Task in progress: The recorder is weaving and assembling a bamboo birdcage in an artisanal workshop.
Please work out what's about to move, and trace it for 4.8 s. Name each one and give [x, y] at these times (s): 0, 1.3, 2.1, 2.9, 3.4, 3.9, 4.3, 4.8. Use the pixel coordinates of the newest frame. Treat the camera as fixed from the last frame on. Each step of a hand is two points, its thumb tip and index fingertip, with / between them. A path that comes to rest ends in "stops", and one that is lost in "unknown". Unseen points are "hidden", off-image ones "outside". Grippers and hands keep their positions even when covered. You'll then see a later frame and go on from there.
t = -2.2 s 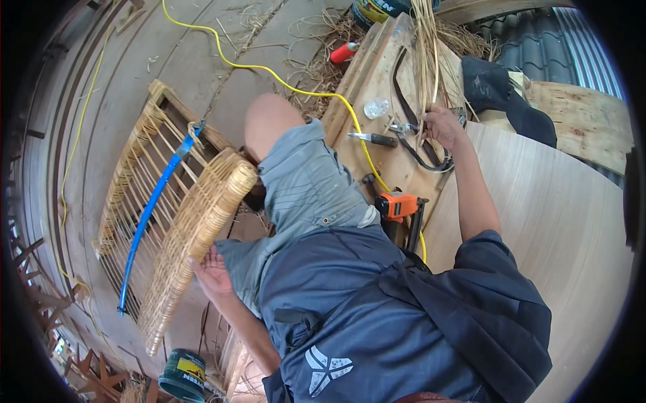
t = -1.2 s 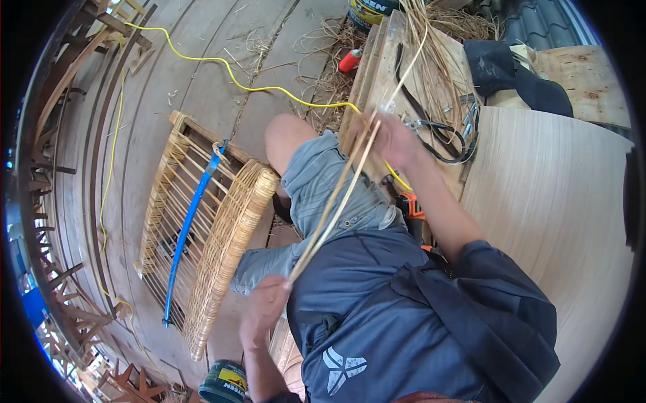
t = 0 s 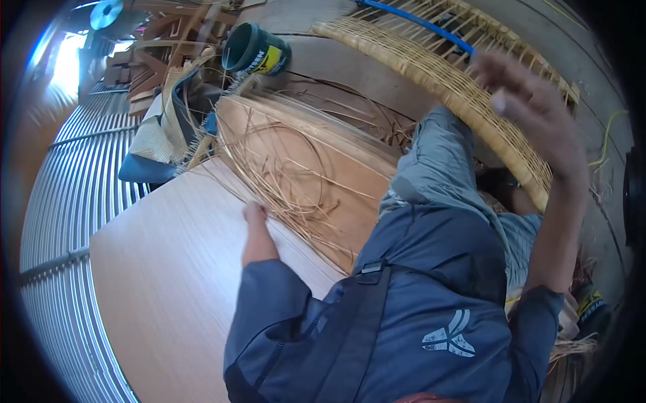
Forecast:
long thin rattan strip: hidden [537, 336] [549, 271] [504, 162] [466, 160] [405, 100] [479, 154] [478, 152]
left hand: [252, 202]/[254, 202] [529, 235]/[520, 229] [491, 157]/[480, 144] [290, 52]/[280, 58] [247, 122]/[244, 114] [405, 116]/[408, 115] [382, 131]/[368, 135] [289, 113]/[279, 117]
right hand: [509, 87]/[494, 55] [525, 332]/[528, 330] [559, 333]/[563, 329] [588, 255]/[590, 252] [577, 194]/[576, 191] [466, 153]/[455, 147] [578, 191]/[578, 185] [586, 195]/[587, 192]

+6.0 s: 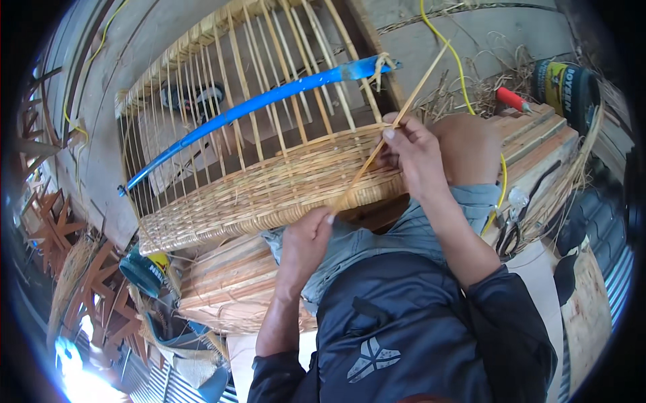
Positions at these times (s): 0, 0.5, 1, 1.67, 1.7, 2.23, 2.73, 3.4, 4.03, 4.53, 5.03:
long thin rattan strip: [361, 173] [354, 190] [160, 348] [334, 242] [325, 243] [301, 197] [340, 149] [425, 234] [412, 210] [419, 170] [385, 200]
dark-handled knife: [532, 260] [532, 260] [532, 260] [532, 260] [532, 260] [532, 260] [532, 260] [532, 260] [506, 231] [518, 239] [530, 267]
left hand: [328, 219]/[328, 212] [302, 250]/[301, 245] [175, 356]/[198, 352] [237, 232]/[228, 231] [259, 232]/[250, 228] [215, 288]/[214, 289] [187, 315]/[188, 316] [389, 255]/[387, 243] [383, 250]/[382, 244] [379, 229]/[373, 206] [360, 235]/[358, 231]
right hand: [387, 133]/[384, 122] [427, 110]/[420, 101] [286, 293]/[279, 307] [343, 179]/[340, 182] [331, 186]/[329, 189] [462, 66]/[458, 59] [493, 59]/[491, 53] [462, 230]/[459, 221] [502, 231]/[504, 226] [508, 245]/[509, 244] [541, 259]/[544, 258]

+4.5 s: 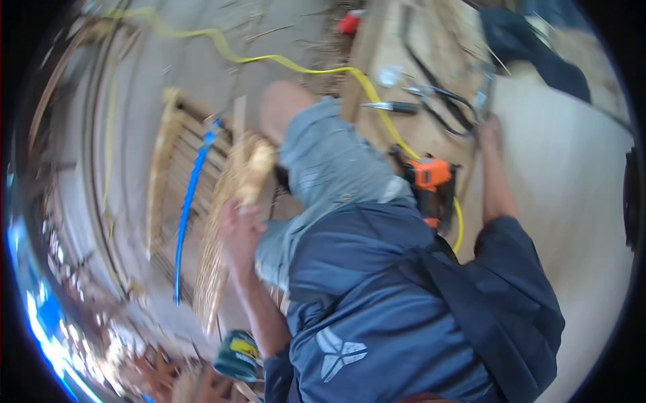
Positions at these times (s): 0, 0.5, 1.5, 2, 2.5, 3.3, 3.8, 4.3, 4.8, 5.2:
woven rattan panel on wooden frame with blue pipe: [202, 201] [202, 201] [202, 201] [202, 201] [202, 201] [208, 209] [210, 215] [217, 225] [220, 225] [215, 224]
long thin rattan strip: [239, 161] [246, 193] [245, 210] [261, 232] [274, 271] [264, 303] [256, 307] [262, 333] [257, 339] [243, 327]
dark-handled knife: [485, 103] [519, 109] [242, 238] [242, 228] [272, 104] hidden hidden hidden hidden hidden
left hand: [242, 211]/[239, 201] [252, 224]/[256, 223] [259, 242]/[260, 238] [273, 257]/[276, 252] [272, 289]/[278, 287] [212, 296]/[220, 295] [215, 305]/[225, 305] [221, 304]/[232, 305] [222, 296]/[230, 298] [227, 305]/[237, 301]
right hand: [484, 118]/[488, 116] [515, 90]/[520, 86] [245, 230]/[249, 227] [248, 217]/[250, 211] [283, 92]/[283, 90] [239, 157]/[228, 140] [257, 148]/[258, 135] [268, 121]/[267, 117] [253, 143]/[250, 131] [200, 221]/[195, 216]

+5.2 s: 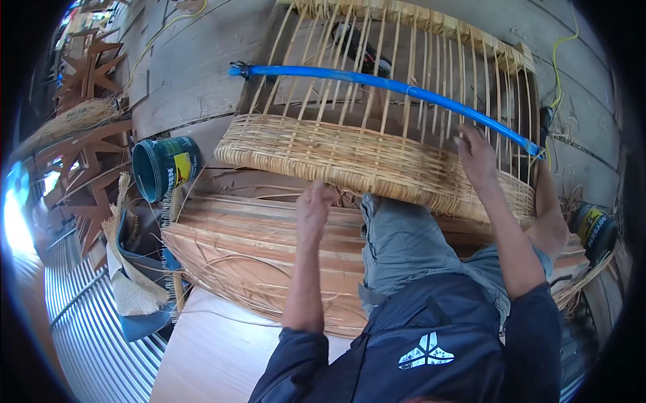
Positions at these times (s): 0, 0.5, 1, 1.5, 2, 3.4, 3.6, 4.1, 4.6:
woven rattan panel on wooden frame with blue pipe: [384, 111] [393, 120] stops
long thin rattan strip: [283, 212] [224, 131] [263, 100] [286, 90] [295, 99] [364, 107] [371, 111] [461, 145] [469, 154]
left hand: [313, 179]/[318, 188] [220, 111]/[222, 112] [252, 102]/[256, 101] [277, 93]/[276, 97] [286, 91]/[288, 87] [355, 104]/[348, 110] [359, 101]/[353, 101] [354, 116]/[349, 115] [352, 116]/[345, 115]
right hand: [457, 140]/[458, 128] [286, 95]/[290, 91] [276, 96]/[278, 98] [299, 82]/[306, 84] [318, 95]/[324, 97] [379, 111]/[380, 117] [386, 110]/[390, 115] [519, 166]/[519, 173] [528, 180]/[528, 185]

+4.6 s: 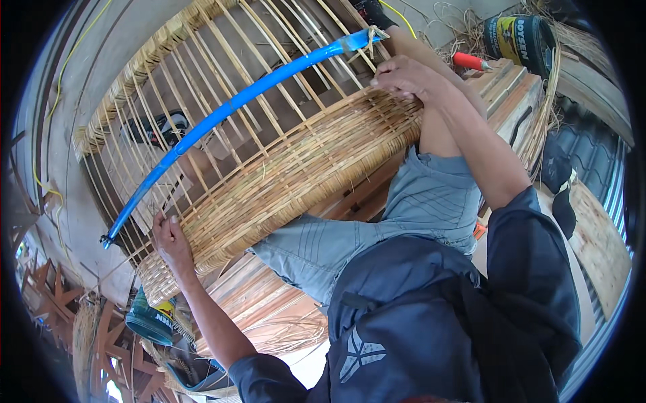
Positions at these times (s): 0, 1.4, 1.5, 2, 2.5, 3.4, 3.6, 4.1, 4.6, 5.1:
long thin rattan strip: [273, 143] [199, 192] [190, 195] [187, 192] [234, 150] [239, 153] [273, 134] [267, 141] [267, 150] [347, 95]
left hand: [172, 222]/[172, 220] [199, 233]/[212, 234] [192, 237]/[197, 241] [177, 214]/[178, 223] [220, 161]/[218, 166] [231, 147]/[226, 152] [257, 133]/[251, 144] [240, 154]/[227, 149] [187, 201]/[188, 205] [315, 107]/[307, 105]
right hand: [370, 85]/[376, 90] [193, 211]/[192, 208] [185, 214]/[185, 215] [208, 165]/[213, 176] [242, 138]/[247, 140] [261, 134]/[272, 135] [284, 126]/[289, 126] [297, 114]/[310, 118] [363, 96]/[373, 97] [370, 79]/[378, 83]

